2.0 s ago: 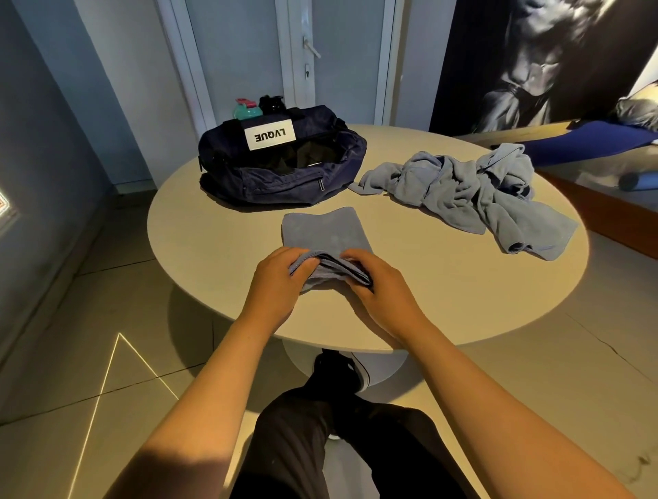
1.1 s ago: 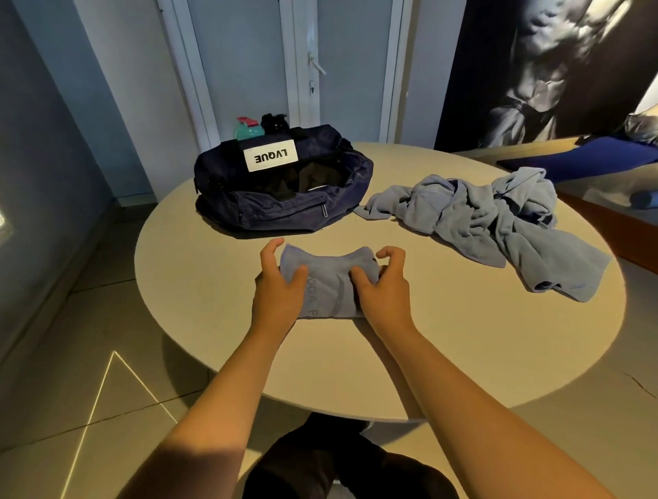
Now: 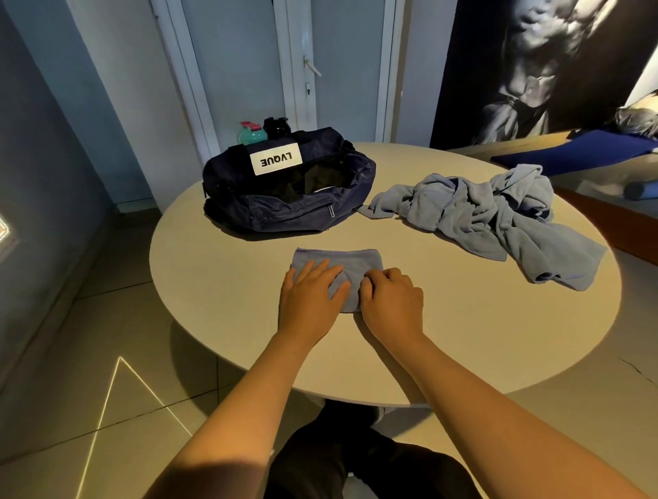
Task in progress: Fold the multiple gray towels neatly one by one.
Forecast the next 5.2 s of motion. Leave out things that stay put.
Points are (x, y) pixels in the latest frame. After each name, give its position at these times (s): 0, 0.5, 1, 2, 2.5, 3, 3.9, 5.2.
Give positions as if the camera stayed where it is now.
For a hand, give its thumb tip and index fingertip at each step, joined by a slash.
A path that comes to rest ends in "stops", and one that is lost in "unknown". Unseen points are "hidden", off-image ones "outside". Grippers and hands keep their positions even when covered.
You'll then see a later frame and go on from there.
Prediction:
gray towel with YOGA print: (335, 278) (257, 260) (248, 257) stops
gray towel: (468, 214) (468, 214) (468, 214) (460, 217) (437, 256) (388, 268) (353, 301) (334, 292)
left hand: (342, 282)/(338, 269) (277, 264)/(272, 267) (268, 264)/(268, 253) (416, 245)/(417, 237) (409, 266)/(425, 265) (362, 261)/(359, 242) (408, 289)/(406, 301) (387, 256)/(381, 265)
right hand: (372, 279)/(370, 286) (296, 266)/(290, 266) (291, 269)/(283, 266) (451, 254)/(441, 250) (451, 270)/(442, 258) (397, 300)/(385, 295) (435, 274)/(432, 270) (403, 252)/(398, 262)

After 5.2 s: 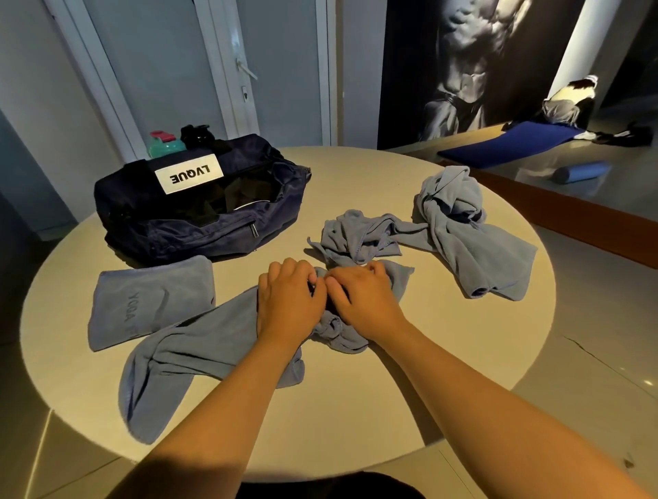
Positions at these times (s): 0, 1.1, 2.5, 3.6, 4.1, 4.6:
gray towel: (262, 324) (316, 348) (318, 328) (342, 350) stops
left hand: (315, 278)/(309, 289) (306, 369)/(306, 327) (209, 303)/(213, 310) (234, 384)/(224, 339) (190, 357)/(186, 325) (198, 360)/(196, 322)
right hand: (329, 274)/(328, 283) (338, 347)/(332, 334) (276, 315)/(296, 297) (247, 380)/(252, 345) (268, 362)/(281, 324) (210, 371)/(220, 349)

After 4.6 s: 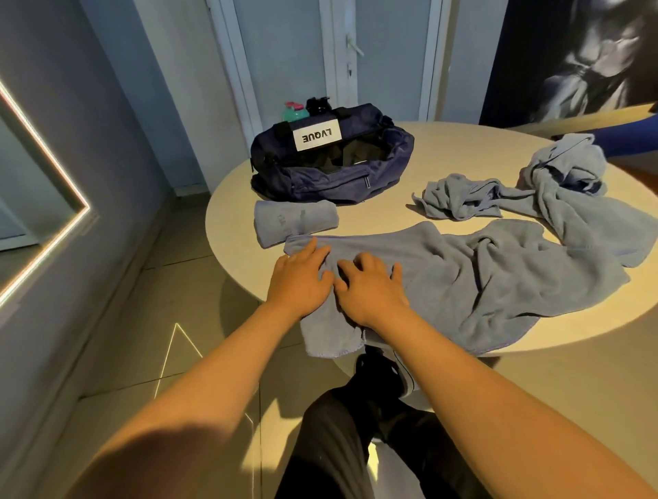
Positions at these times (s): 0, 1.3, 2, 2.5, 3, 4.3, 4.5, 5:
gray towel: (442, 283) (410, 278) (398, 277) (381, 279) (399, 282) (422, 260) (406, 262) (429, 262)
left hand: (327, 268)/(325, 244) (335, 266)/(333, 248) (521, 316)/(515, 293) (511, 268)/(516, 265) (525, 212)/(538, 219) (377, 223)/(376, 203) (337, 225)/(341, 210) (387, 247)/(391, 236)
right hand: (338, 275)/(341, 266) (430, 269)/(441, 270) (544, 294)/(538, 282) (551, 311)/(524, 280) (566, 262)/(550, 202) (445, 255)/(443, 249) (416, 274)/(420, 264) (438, 268)/(431, 247)

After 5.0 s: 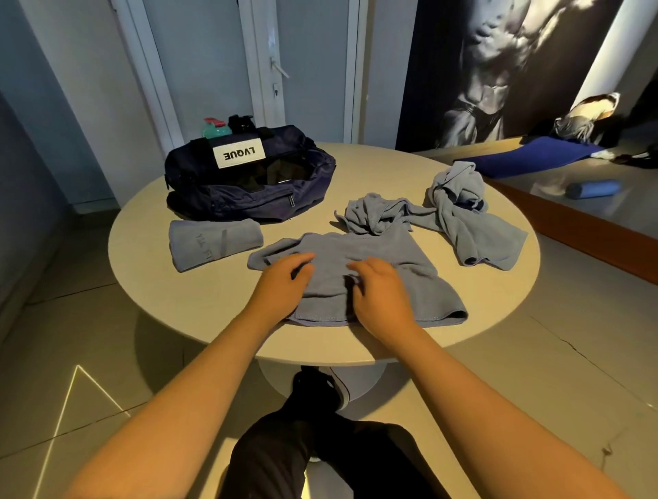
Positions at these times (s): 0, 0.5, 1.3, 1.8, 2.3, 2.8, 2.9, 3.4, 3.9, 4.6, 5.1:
gray towel: (350, 277) (358, 276) (359, 278) (356, 280) (385, 274) (365, 275) (362, 276) (349, 278) (339, 282) (337, 283) (333, 286)
left hand: (310, 264)/(314, 253) (287, 271)/(287, 259) (302, 280)/(304, 250) (266, 315)/(272, 306) (309, 271)/(311, 252) (291, 284)/(296, 270) (293, 295)/(291, 267) (291, 289)/(290, 277) (253, 288)/(261, 277) (270, 314)/(284, 294) (374, 319)/(375, 292)
right hand: (357, 282)/(350, 263) (303, 284)/(304, 285) (309, 277)/(305, 282) (314, 275)/(315, 279) (367, 267)/(367, 282) (315, 276)/(312, 282) (313, 268)/(308, 272) (299, 308)/(289, 302) (301, 312)/(299, 283) (338, 327)/(339, 300) (411, 316)/(417, 300)

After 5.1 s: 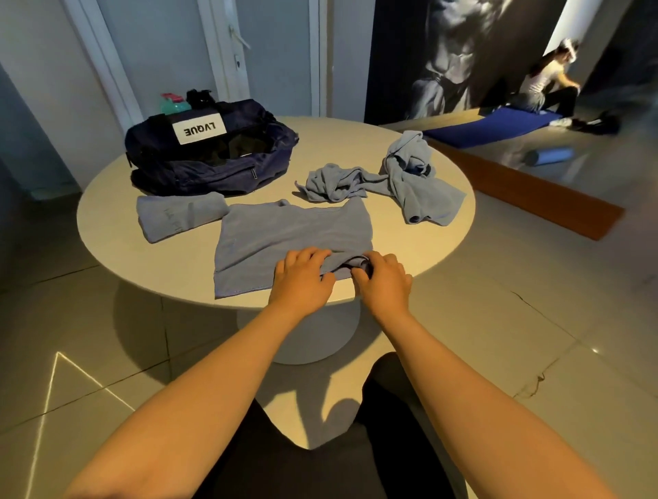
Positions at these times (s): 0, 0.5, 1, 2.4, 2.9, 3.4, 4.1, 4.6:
gray towel: (291, 245) (297, 246) (291, 247) (314, 250) (323, 249) (321, 241) stops
left hand: (327, 270)/(328, 248) (327, 279)/(330, 272) (329, 240)/(328, 243) (278, 210)/(278, 209) (249, 223)/(250, 212) (237, 211)/(245, 226) (240, 219)/(246, 202) (233, 223)/(232, 205)
right hand: (357, 266)/(364, 253) (388, 254)/(372, 246) (364, 242)/(366, 233) (315, 212)/(313, 198) (257, 217)/(265, 212) (257, 223)/(245, 211) (249, 238)/(246, 219) (244, 237)/(252, 217)

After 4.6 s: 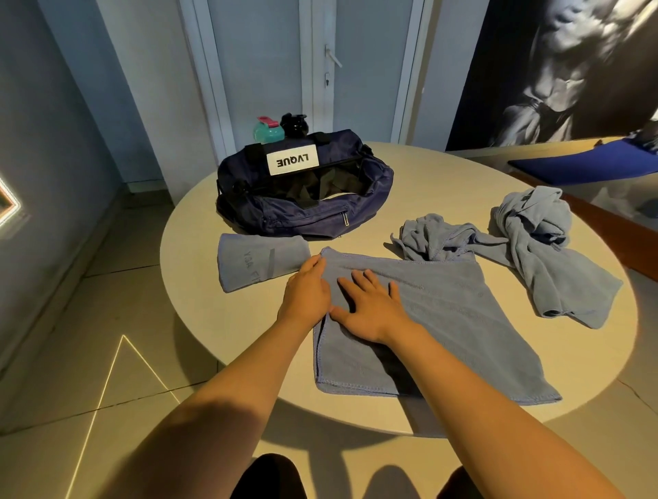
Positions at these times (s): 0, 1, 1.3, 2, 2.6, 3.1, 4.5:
gray towel: (424, 323) (421, 326) (424, 329) (423, 330) (403, 324) (387, 331) (365, 318)
left hand: (317, 278)/(318, 255) (330, 350)/(336, 341) (327, 365)/(335, 356) (326, 352)/(330, 323) (472, 366)/(473, 334) (434, 312)/(440, 302) (323, 345)/(350, 331)
right hand: (331, 304)/(340, 274) (344, 362)/(346, 351) (345, 369)/(340, 365) (365, 363)/(354, 356) (516, 363)/(508, 343) (462, 326)/(451, 291) (368, 357)/(365, 348)

